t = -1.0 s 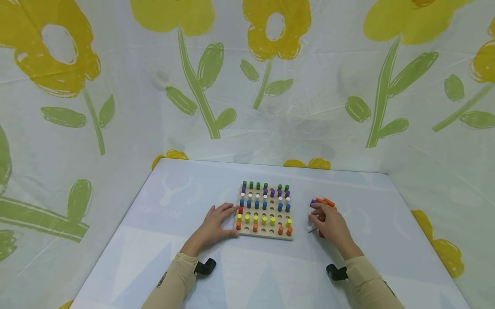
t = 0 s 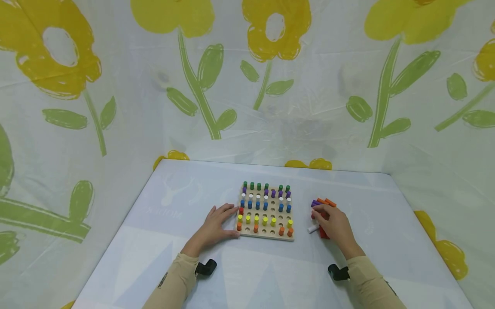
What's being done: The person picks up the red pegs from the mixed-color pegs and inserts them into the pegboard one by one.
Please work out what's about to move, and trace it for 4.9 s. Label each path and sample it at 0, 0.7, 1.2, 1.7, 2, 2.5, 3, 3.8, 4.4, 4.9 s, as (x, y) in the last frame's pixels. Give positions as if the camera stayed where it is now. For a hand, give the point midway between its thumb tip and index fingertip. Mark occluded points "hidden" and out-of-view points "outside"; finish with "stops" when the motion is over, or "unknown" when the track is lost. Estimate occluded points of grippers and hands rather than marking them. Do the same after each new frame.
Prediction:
red peg: (314, 215) (314, 213) (314, 213) (314, 214) (314, 214) (314, 214) (313, 214) (310, 213) (307, 213) (304, 213)
right hand: (313, 213) (312, 214) (313, 214) (313, 214) (314, 214) (314, 214) (312, 213) (309, 213) (306, 213) (303, 212)

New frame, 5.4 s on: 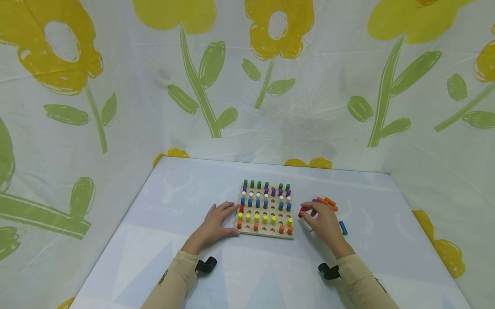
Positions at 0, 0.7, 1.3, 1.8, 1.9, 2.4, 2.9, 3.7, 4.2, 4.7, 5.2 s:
red peg: (302, 211) (299, 211) (295, 210) (293, 209) (293, 209) (290, 209) (287, 209) (282, 209) (279, 208) (276, 207) (273, 206)
right hand: (300, 211) (297, 210) (293, 210) (291, 209) (290, 209) (287, 209) (284, 209) (280, 208) (276, 208) (272, 208) (270, 207)

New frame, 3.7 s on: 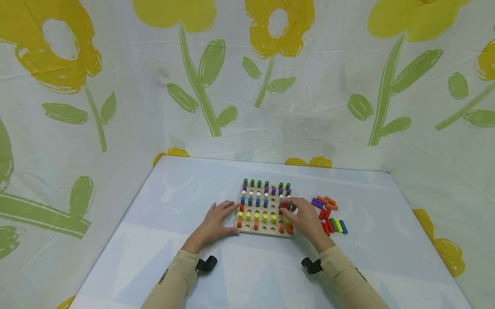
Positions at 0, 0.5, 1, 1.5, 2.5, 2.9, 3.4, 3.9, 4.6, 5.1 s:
red peg: (282, 208) (279, 207) (276, 206) (273, 205) (269, 206) (266, 206) (262, 206) (258, 206) (252, 206) (251, 206)
right hand: (280, 207) (276, 207) (272, 207) (270, 206) (265, 207) (262, 207) (258, 206) (254, 207) (250, 207) (247, 208)

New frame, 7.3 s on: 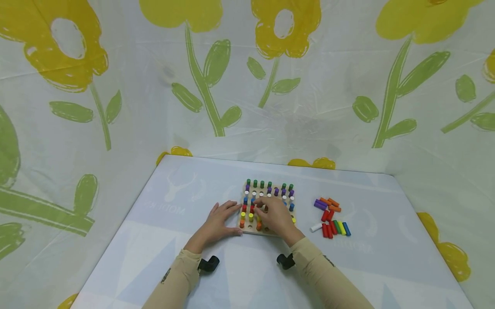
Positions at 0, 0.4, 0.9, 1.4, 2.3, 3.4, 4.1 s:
right hand: (252, 208) (254, 207) (258, 207) (261, 207) (265, 208) (271, 209) (277, 208)

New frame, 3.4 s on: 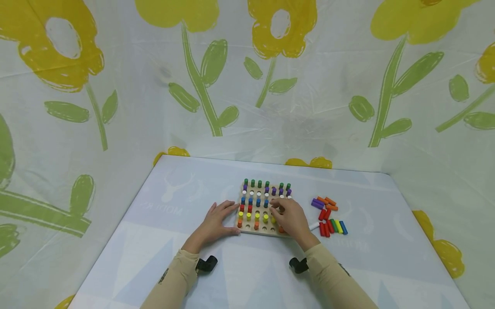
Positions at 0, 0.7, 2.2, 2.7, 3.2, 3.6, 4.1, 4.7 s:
right hand: (268, 208) (274, 208) (282, 210) (284, 211) (287, 211) (289, 212) (291, 212) (296, 213)

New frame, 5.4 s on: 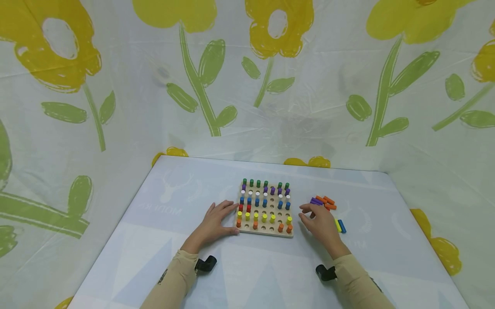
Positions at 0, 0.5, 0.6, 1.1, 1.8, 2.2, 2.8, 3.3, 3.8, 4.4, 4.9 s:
right hand: (299, 213) (302, 212) (302, 212) (304, 212) (310, 213) (314, 213) (316, 214) (317, 214) (317, 214) (307, 216) (310, 211)

